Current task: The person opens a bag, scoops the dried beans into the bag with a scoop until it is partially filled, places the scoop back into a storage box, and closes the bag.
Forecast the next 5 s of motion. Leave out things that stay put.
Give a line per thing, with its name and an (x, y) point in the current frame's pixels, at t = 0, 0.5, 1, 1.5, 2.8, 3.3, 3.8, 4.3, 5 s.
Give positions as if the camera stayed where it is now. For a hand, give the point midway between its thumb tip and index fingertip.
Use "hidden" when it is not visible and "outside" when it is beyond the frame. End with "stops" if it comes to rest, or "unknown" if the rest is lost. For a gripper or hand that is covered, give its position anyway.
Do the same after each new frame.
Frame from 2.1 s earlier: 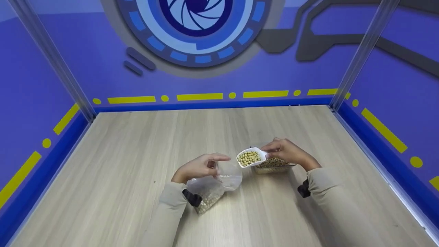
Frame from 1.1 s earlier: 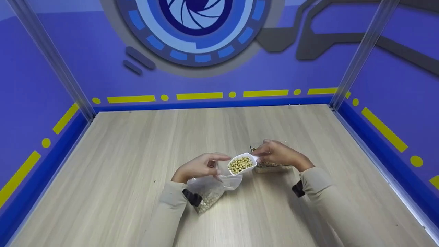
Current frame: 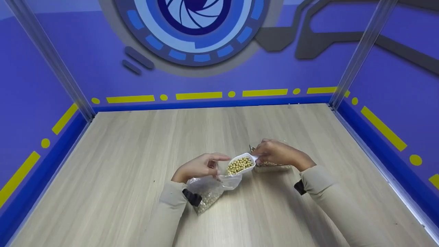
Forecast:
white plastic scoop: (242, 163) (242, 163) (242, 163) (242, 162) (242, 161) (243, 159) (244, 159) (248, 156) (265, 148)
right hand: (256, 163) (256, 164) (256, 163) (256, 162) (255, 159) (254, 157) (256, 156) (261, 154) (278, 146)

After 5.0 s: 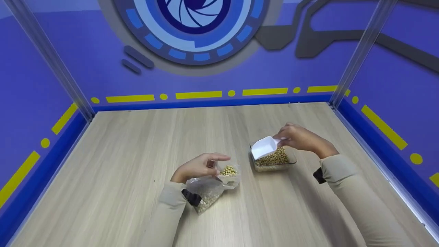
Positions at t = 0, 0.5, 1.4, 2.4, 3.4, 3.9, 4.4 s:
white plastic scoop: (265, 147) (276, 145) (285, 146) (289, 148) (283, 153) (280, 153) (276, 153)
right hand: (278, 145) (289, 143) (296, 144) (299, 144) (294, 152) (292, 152) (290, 154)

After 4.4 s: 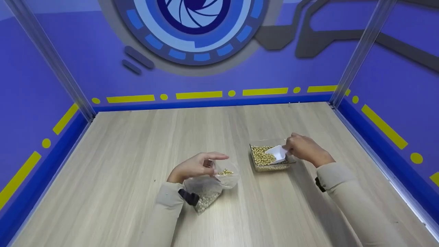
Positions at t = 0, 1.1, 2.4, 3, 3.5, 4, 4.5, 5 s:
right hand: (290, 154) (284, 153) (279, 152) (280, 150) stops

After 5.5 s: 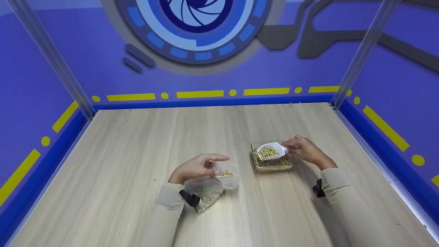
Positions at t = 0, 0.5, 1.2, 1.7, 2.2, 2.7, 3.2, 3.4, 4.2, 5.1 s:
white plastic scoop: (272, 151) (272, 150) (273, 149) (272, 148) (263, 149) (251, 156) (244, 161) stops
right hand: (284, 151) (285, 150) (286, 150) (284, 148) (275, 149) (263, 154) (257, 158) stops

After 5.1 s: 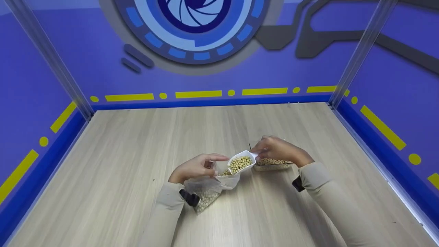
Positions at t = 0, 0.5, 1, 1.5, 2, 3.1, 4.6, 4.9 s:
right hand: (255, 160) (256, 160) (256, 161) (256, 160) (256, 160) (255, 159) (255, 154) (254, 151)

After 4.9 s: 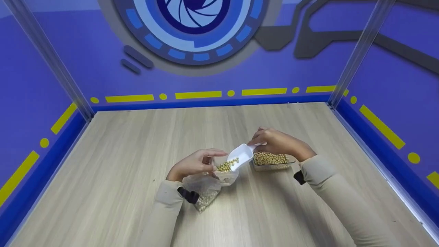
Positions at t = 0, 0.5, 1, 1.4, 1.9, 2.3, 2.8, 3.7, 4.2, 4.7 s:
white plastic scoop: (241, 156) (241, 151) (241, 151) (246, 149) (260, 146) (270, 144) (280, 143) (285, 144) (286, 147) (285, 151)
right hand: (254, 151) (252, 147) (253, 146) (260, 144) (273, 143) (283, 142) (291, 141) (295, 140) (294, 142) (292, 146)

